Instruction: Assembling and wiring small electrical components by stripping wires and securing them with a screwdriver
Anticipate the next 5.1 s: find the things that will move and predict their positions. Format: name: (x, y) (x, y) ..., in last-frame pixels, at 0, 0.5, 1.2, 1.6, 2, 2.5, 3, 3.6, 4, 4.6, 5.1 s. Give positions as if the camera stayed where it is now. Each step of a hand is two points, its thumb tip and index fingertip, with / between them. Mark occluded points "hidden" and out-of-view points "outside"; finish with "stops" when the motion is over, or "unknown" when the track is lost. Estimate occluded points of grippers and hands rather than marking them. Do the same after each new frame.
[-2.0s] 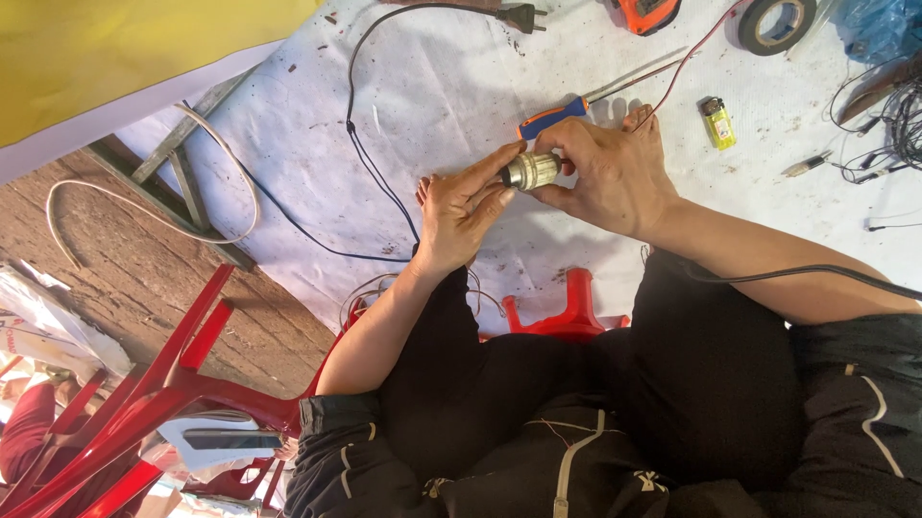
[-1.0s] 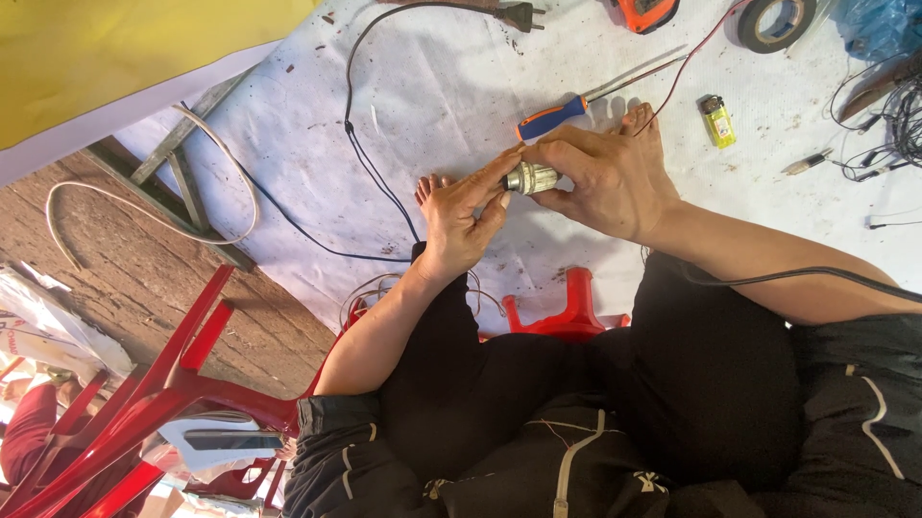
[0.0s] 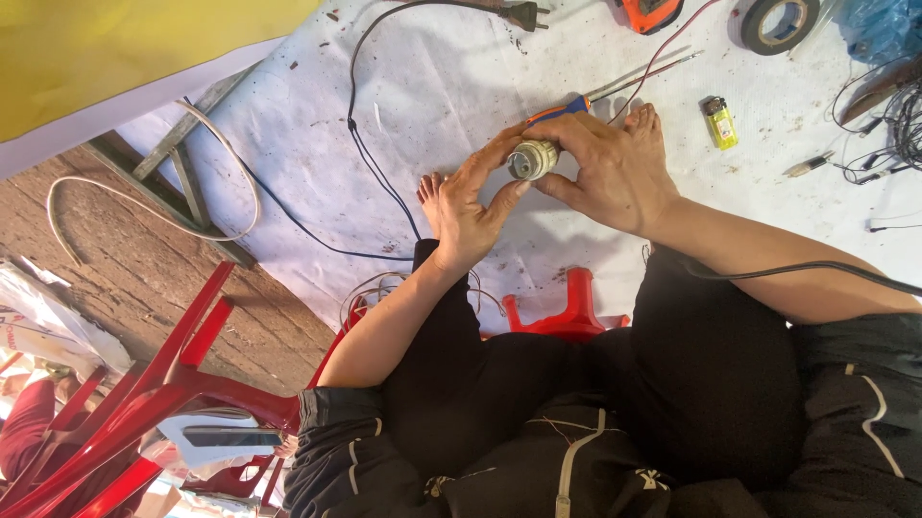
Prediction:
cream lamp socket: (532, 160) (545, 181) (507, 210) (554, 275) (642, 334) (460, 415) (469, 421) (462, 434) (432, 446) (452, 473) (436, 468)
red electrical wire: (658, 53) (618, 54) (748, 116) (903, 188) (839, 268) (564, 324) (581, 325) (572, 363) (558, 397) (583, 443) (567, 454)
white power bank: hidden hidden hidden outside outside outside (901, 437) outside outside outside outside
left hand: (525, 188)/(512, 140) (546, 193)/(546, 163) (514, 238)/(497, 186) (553, 306)/(538, 248) (635, 327)/(680, 336) (483, 400)/(469, 410) (491, 401)/(475, 407) (479, 425)/(469, 432) (453, 428)/(434, 451) (473, 453)/(460, 486) (463, 447)/(439, 486)
right hand: (532, 182)/(528, 129) (546, 189)/(538, 152) (579, 205)/(572, 196) (659, 256)/(664, 263) (696, 300)/(694, 286) (813, 142)/(824, 146) (724, 175)/(804, 165) (810, 306)/(880, 266) (911, 428)/(893, 334) outside/(801, 440) outside

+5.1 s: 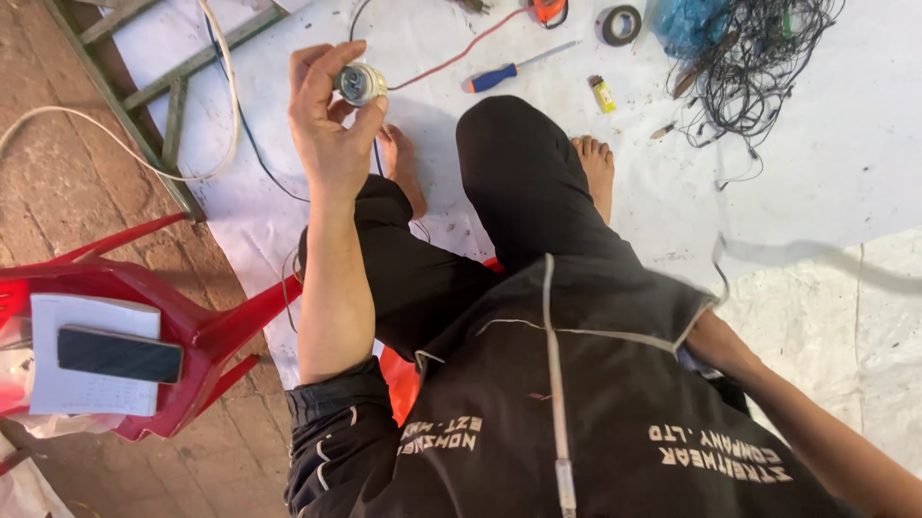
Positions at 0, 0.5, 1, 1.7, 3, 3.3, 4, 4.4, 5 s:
cream lamp socket: (362, 83) (338, 73) (333, 67) (341, 65) (367, 85) (362, 84) (382, 102) (408, 71) (422, 13)
red electrical wire: (458, 56) (440, 53) (423, 52) (435, 58) (446, 78) (430, 77) (450, 92) (517, 47) outside
left hand: (383, 106)/(365, 53) (360, 89)/(340, 39) (359, 85)/(334, 36) (371, 84)/(345, 33) (396, 101)/(369, 59) (390, 100)/(363, 70) (405, 118)/(382, 74) (430, 97)/(398, 25) (428, 35)/outside
right hand: (579, 320)/(576, 301) (529, 264)/(524, 244) (629, 341)/(608, 323) (709, 397)/(654, 354) (660, 298)/(660, 303) (693, 345)/(680, 316) (619, 356)/(593, 333) (625, 322)/(608, 311) (633, 75)/(616, 60)

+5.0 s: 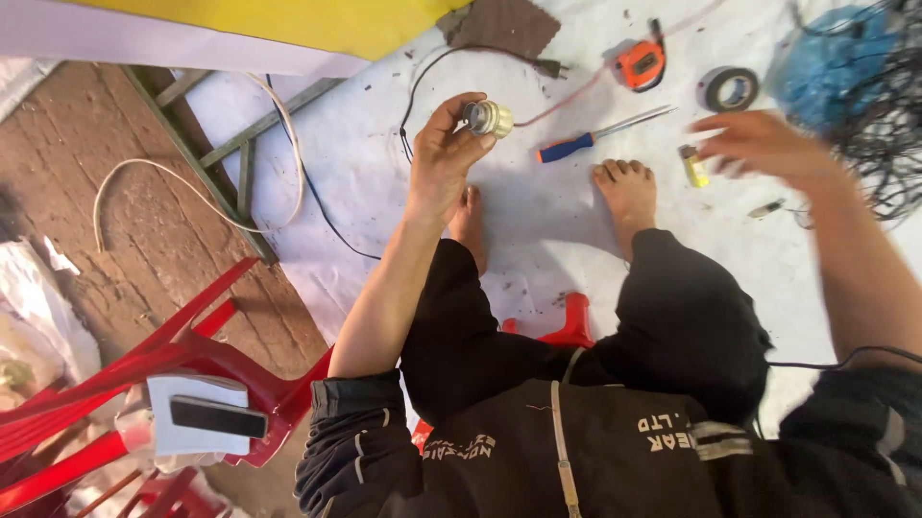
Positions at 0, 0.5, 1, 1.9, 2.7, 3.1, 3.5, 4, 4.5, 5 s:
cream lamp socket: (488, 118) (495, 111) (514, 111) (543, 151) (532, 144) (533, 151) (529, 146) (521, 146) (529, 147) (514, 132)
red electrical wire: (573, 96) (597, 93) (589, 63) (597, 62) (603, 69) (600, 65) (591, 57) (628, 67) (599, 71) (628, 82)
left hand: (493, 142)/(482, 97) (493, 123)/(497, 86) (519, 137)/(513, 92) (552, 150)/(558, 126) (546, 151)/(539, 118) (547, 172)/(541, 132) (552, 156)/(539, 121) (531, 158)/(530, 122) (538, 161)/(535, 125) (519, 144)/(518, 117)
right hand: (716, 148)/(700, 123) (578, 155)/(579, 133) (581, 141)/(584, 127) (523, 164)/(522, 134) (516, 160)/(541, 134) (528, 178)/(537, 137) (524, 175)/(525, 128) (526, 171)/(519, 136) (522, 174)/(527, 130) (529, 162)/(530, 139)

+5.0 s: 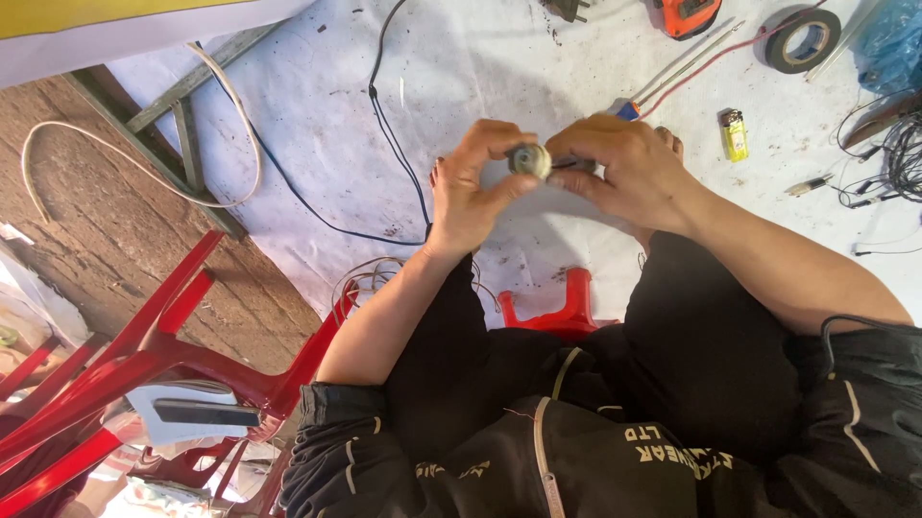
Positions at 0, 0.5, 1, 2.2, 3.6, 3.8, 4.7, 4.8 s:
cream lamp socket: (529, 161) (485, 131) (497, 137) (470, 119) (492, 123) (491, 124) (481, 130) (477, 129)
red electrical wire: (689, 76) (702, 79) (682, 59) (548, 71) (555, 73) (563, 73) stops
blue and orange screwdriver: (632, 108) (632, 108) (632, 108) (632, 105) (713, 73) (711, 76) (685, 109) (681, 116)
left hand: (536, 181)/(533, 138) (462, 128)/(488, 119) (472, 127)/(506, 107) (460, 125)/(469, 92) (482, 138)/(485, 101) (481, 137)/(485, 103) (474, 128)/(480, 107) (471, 124)/(478, 105)
right hand: (549, 186)/(550, 152) (581, 150)/(574, 135) (570, 158)/(570, 144) (597, 131)/(598, 124) (793, 79)/(838, 32) (792, 83)/(837, 34) (810, 125)/(804, 65) (795, 140)/(799, 76)

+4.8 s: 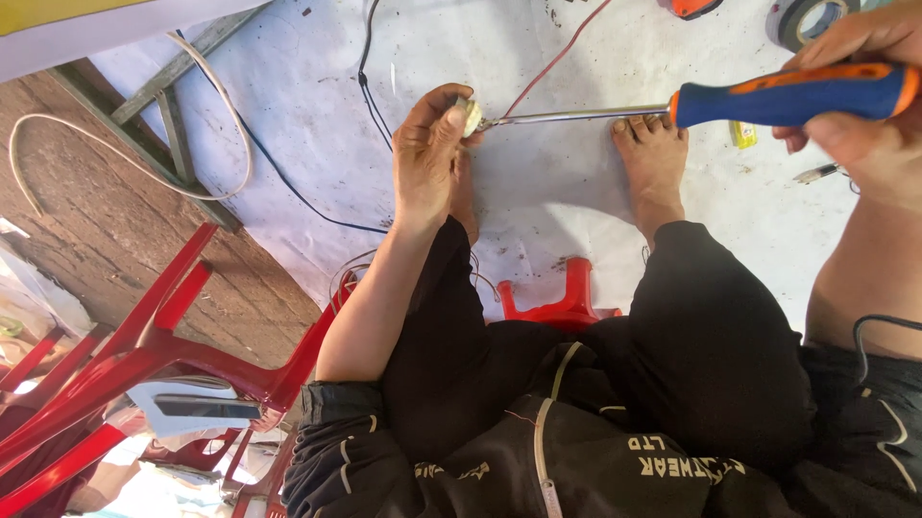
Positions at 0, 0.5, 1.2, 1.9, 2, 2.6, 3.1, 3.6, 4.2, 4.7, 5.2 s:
cream lamp socket: (467, 118) (450, 117) (441, 119) (430, 119) (429, 119) (431, 120) (433, 119) (435, 116) (436, 118) (417, 104) (428, 97)
red electrical wire: (556, 59) (528, 64) (522, 75) (509, 68) (513, 66) (525, 68) (521, 65) (522, 63) (519, 61) (488, 56) (490, 53)
blue and orange screwdriver: (681, 107) (638, 122) (599, 164) (581, 155) (584, 152) (592, 149) (597, 150) (598, 148) (611, 142) (623, 133) (607, 149)
left hand: (460, 114)/(467, 92) (447, 109)/(449, 93) (438, 105)/(449, 99) (409, 100)/(431, 110) (409, 100)/(430, 112) (414, 100)/(435, 113) (418, 101)/(440, 108) (420, 98)/(440, 103) (419, 102)/(443, 104) (419, 102)/(417, 85) (398, 103)/(424, 88)
right hand: (807, 123)/(813, 52) (710, 118)/(695, 84) (626, 186)/(615, 157) (601, 163)/(612, 153) (602, 164)/(612, 142) (605, 160)/(620, 131) (613, 170)/(613, 132) (619, 168)/(611, 131) (624, 149)/(637, 120) (634, 146)/(645, 116) (618, 176)/(623, 131)

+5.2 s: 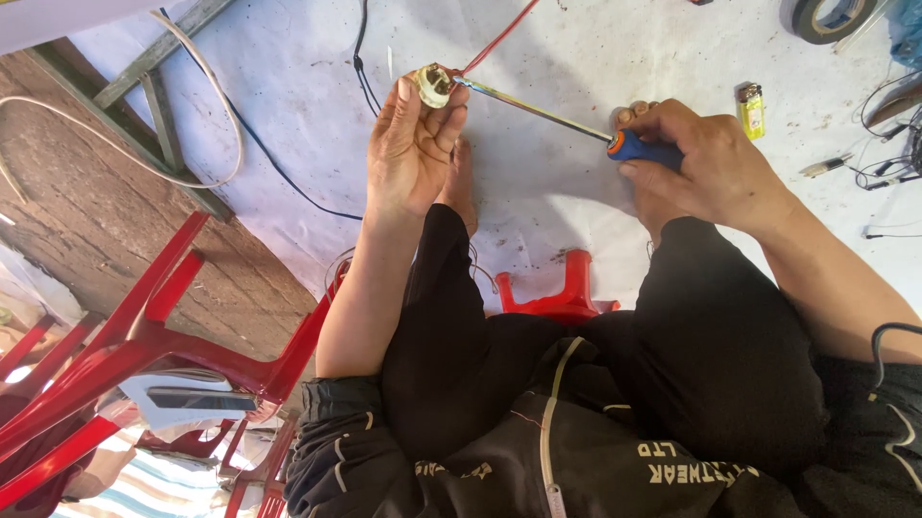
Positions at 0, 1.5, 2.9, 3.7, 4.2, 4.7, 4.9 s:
cream lamp socket: (432, 85) (445, 97) (470, 104) (521, 137) (528, 147) (528, 163) (526, 145)
red electrical wire: (498, 39) (523, 46) (549, 54) (607, 52) (619, 48) (621, 53) (627, 55)
blue and orange screwdriver: (618, 142) (624, 146) (595, 172) (588, 125) (599, 118) (591, 121) (587, 139)
left hand: (401, 91)/(429, 75) (428, 109)/(425, 91) (468, 121)/(458, 94) (524, 152)/(513, 127) (529, 155)/(522, 137) (519, 166)/(522, 152) (527, 151)/(519, 134)
right hand: (628, 171)/(635, 124) (623, 167)/(623, 130) (604, 184)/(591, 178) (564, 144)/(561, 131) (568, 140)/(581, 152) (558, 162)/(567, 158) (557, 164)/(565, 162)

